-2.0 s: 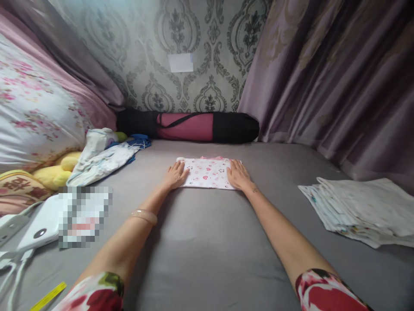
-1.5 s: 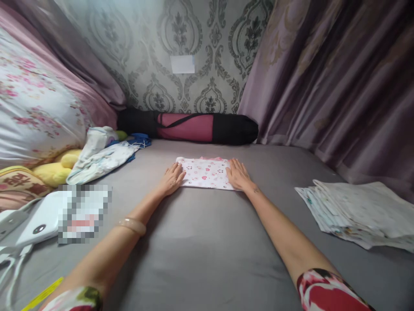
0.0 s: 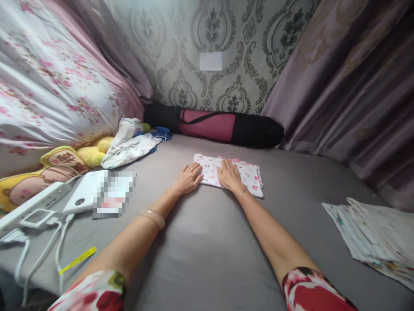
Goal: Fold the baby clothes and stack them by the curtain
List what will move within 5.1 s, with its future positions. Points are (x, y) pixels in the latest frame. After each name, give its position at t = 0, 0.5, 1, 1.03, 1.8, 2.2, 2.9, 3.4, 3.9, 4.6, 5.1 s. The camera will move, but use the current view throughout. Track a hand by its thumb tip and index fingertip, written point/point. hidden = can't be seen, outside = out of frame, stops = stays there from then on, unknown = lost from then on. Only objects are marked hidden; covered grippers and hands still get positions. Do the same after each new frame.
left hand: (202, 176)/(203, 168) (202, 175)/(203, 167) (197, 170)/(198, 161) (197, 169)/(197, 161) (191, 164)/(190, 157) (194, 166)/(194, 159) (218, 170)/(218, 164) (216, 169)/(214, 162) (212, 169)/(210, 162) (194, 177)/(191, 165) (161, 193)/(163, 186)
right hand: (220, 168)/(224, 161) (208, 168)/(212, 160) (201, 165)/(205, 157) (201, 165)/(205, 158) (192, 165)/(195, 155) (200, 160)/(201, 154) (221, 171)/(222, 162) (226, 171)/(229, 164) (236, 172)/(238, 165) (241, 173)/(244, 166) (241, 172)/(244, 166)

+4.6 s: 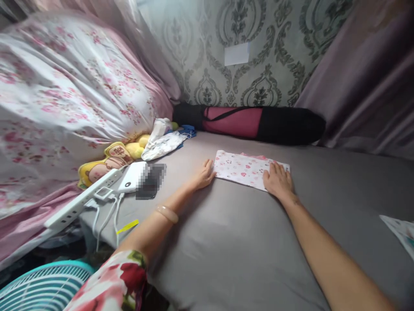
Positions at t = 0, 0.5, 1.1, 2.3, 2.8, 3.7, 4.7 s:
white baby top with pink print and pink collar: (250, 171) (250, 171) (250, 171) (250, 171) (250, 171) (252, 165) (252, 196)
left hand: (216, 172)/(213, 161) (186, 184)/(187, 178) (148, 185)/(151, 183) (236, 165)/(233, 158) (229, 157)/(230, 155) (227, 148)/(228, 148) (204, 198)/(219, 196)
right hand: (266, 172)/(271, 164) (266, 170)/(271, 164) (266, 171)/(272, 164) (262, 169)/(267, 163) (274, 163)/(273, 163) (289, 163)/(286, 160) (315, 241)/(287, 224)

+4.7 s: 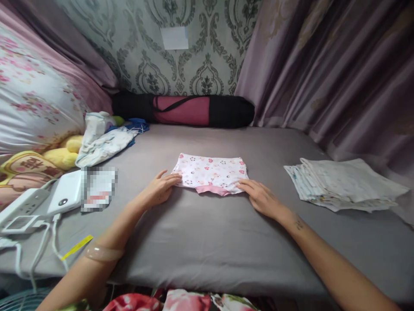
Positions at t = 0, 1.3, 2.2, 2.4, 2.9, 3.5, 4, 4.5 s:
left hand: (168, 188)/(183, 182) (209, 170)/(208, 163) (207, 177)/(206, 167) (204, 170)/(202, 162) (199, 167)/(198, 160) (191, 165)/(190, 159) (193, 167)/(191, 159) (204, 176)/(204, 167)
right hand: (251, 192)/(235, 187) (216, 168)/(215, 159) (210, 177)/(211, 166) (216, 170)/(215, 161) (220, 169)/(219, 161) (230, 165)/(232, 158) (229, 167)/(232, 159) (212, 177)/(212, 166)

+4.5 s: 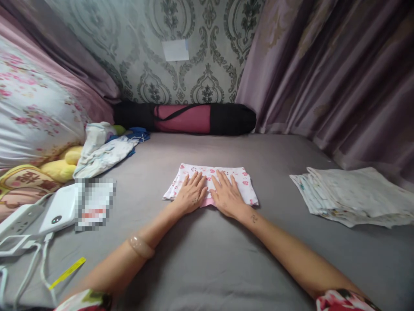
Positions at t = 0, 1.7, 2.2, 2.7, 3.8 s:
white baby top with pink print and pink collar: (212, 186) (215, 185) (310, 175) outside (375, 187)
left hand: (206, 188)/(205, 178) (195, 171)/(187, 172) unknown
right hand: (214, 189)/(213, 176) (244, 188)/(246, 183) (348, 177)/(347, 173) unknown

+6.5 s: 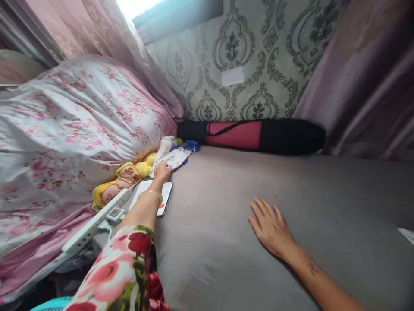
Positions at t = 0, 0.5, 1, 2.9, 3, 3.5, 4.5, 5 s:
white tie-front baby top with blue trim: (173, 157) (178, 152) (215, 154) (275, 244) (273, 242) (271, 242) (273, 241) (272, 226)
left hand: (172, 169)/(170, 168) (177, 139)/(176, 140) (214, 114)/(210, 112) (248, 206)/(243, 206) (245, 204)/(241, 201) (241, 202)/(241, 204) (247, 202)/(244, 202) (245, 183)/(238, 189)

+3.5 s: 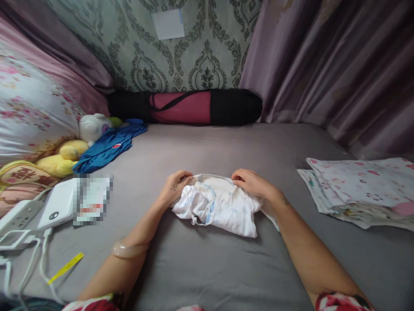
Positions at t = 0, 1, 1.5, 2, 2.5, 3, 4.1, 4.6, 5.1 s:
white tie-front baby top with blue trim: (220, 204) (220, 203) (216, 192) (205, 133) (207, 166) (199, 156) (211, 148) (206, 159) (209, 264)
left hand: (192, 177)/(194, 179) (196, 177)/(195, 177) (188, 158)/(184, 165) (161, 79)/(162, 87) (161, 107)/(157, 111) (155, 115)/(157, 117) (178, 106)/(178, 112) unknown
right hand: (235, 181)/(233, 183) (233, 178)/(232, 177) (235, 163)/(236, 166) (249, 91)/(253, 97) (249, 111)/(251, 113) (257, 128)/(253, 128) (246, 106)/(246, 111) (273, 116)/(265, 123) (249, 181)/(245, 178)

